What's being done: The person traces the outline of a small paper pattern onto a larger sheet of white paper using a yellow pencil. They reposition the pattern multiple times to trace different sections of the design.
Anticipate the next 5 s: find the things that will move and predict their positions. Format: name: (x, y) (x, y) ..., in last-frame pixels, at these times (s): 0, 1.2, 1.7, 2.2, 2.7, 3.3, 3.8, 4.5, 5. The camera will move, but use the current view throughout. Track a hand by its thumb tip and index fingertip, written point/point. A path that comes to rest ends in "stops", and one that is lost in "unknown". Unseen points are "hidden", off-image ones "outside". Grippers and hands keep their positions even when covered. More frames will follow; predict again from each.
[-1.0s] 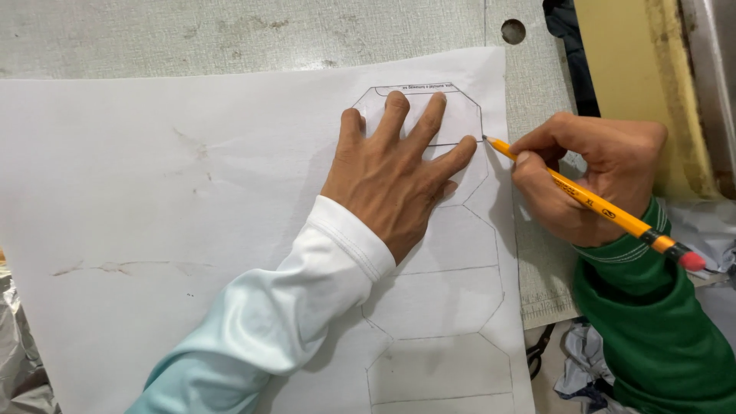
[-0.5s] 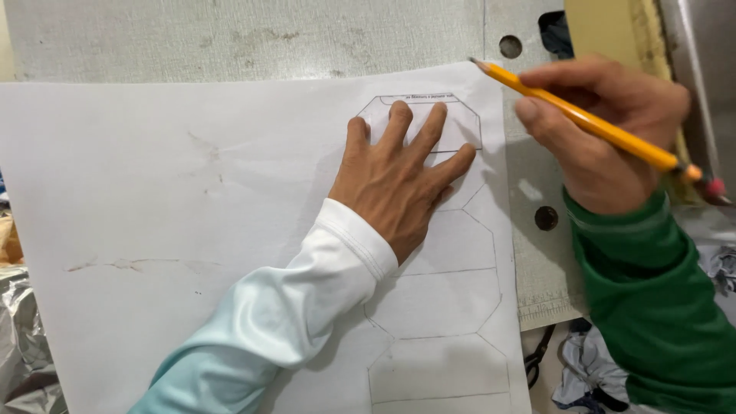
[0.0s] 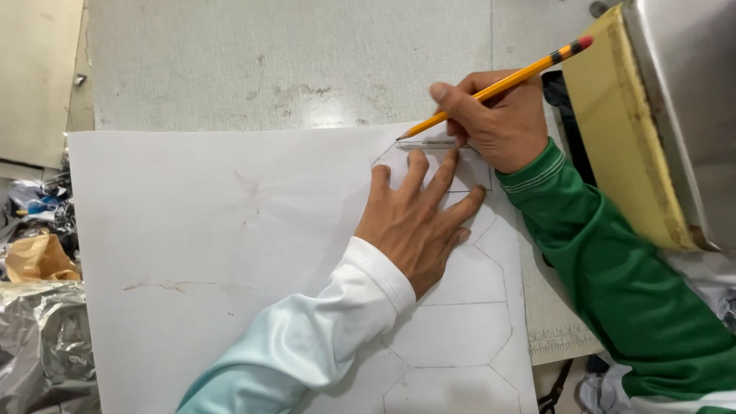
yellow pencil with red eraser: (496, 89) (551, 93) (571, 100) (576, 99) (494, 137) (470, 163) (429, 169) (359, 137) (320, 127)
left hand: (464, 228)/(477, 189) (464, 225)/(474, 190) (464, 225)/(479, 186) (464, 225)/(481, 186) (445, 222)/(471, 196) (400, 175)/(428, 144) (400, 162)/(444, 121) (385, 107)/(379, 111) (369, 97)/(367, 122)
right hand: (433, 84)/(442, 119) (491, 95)/(504, 126) (508, 99)/(520, 126) (511, 98)/(521, 124) (449, 124)/(421, 112) (425, 154)/(417, 142) (437, 160)/(450, 125) (432, 160)/(412, 167) (407, 178)/(389, 177)

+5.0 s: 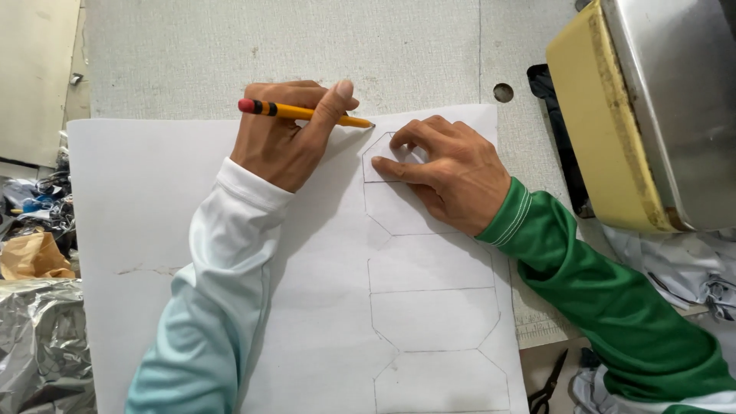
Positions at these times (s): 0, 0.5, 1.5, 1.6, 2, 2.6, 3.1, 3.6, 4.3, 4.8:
yellow pencil with red eraser: (306, 114) (308, 128) (327, 150) (326, 150) (305, 154) (291, 155) (325, 208) (342, 217) (346, 246) (305, 225)
left hand: (351, 84)/(352, 111) (343, 115)/(358, 113) (359, 142)/(375, 143) (356, 143)/(372, 144) (339, 148)/(359, 156) (330, 154)/(346, 159) (344, 179)/(351, 174) (357, 189)/(361, 183) (352, 216)/(351, 225) (339, 202)/(340, 179)

